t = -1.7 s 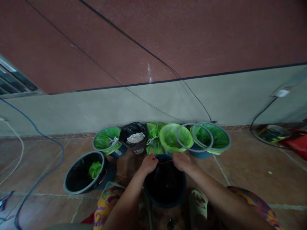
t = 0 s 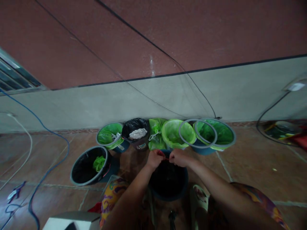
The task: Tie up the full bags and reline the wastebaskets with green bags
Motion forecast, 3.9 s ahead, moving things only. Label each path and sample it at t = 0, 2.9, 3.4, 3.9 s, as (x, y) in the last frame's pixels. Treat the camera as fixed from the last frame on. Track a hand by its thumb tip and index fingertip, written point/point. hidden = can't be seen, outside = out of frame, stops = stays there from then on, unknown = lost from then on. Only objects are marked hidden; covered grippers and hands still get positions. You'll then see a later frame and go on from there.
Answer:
left hand: (165, 159)/(164, 158) (132, 138)/(135, 143) unknown
right hand: (171, 161)/(171, 164) (172, 167)/(168, 162) (170, 165)/(167, 168) (172, 168)/(167, 165)

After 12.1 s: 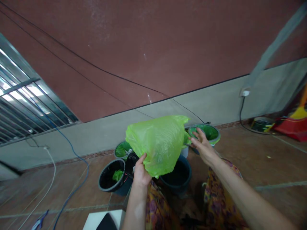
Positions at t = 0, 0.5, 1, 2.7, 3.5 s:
empty green plastic bag: (158, 144) (160, 147) (159, 149) (198, 192) (187, 178)
left hand: (148, 154)/(152, 152) (149, 160)/(151, 157) (131, 167)/(131, 161) outside (172, 170)/(174, 168)
right hand: (190, 137)/(196, 127) (181, 121)/(182, 122) unknown

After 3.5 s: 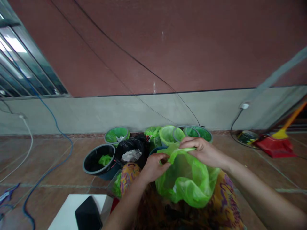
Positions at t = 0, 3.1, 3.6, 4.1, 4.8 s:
empty green plastic bag: (186, 176) hidden hidden (166, 165) (166, 167)

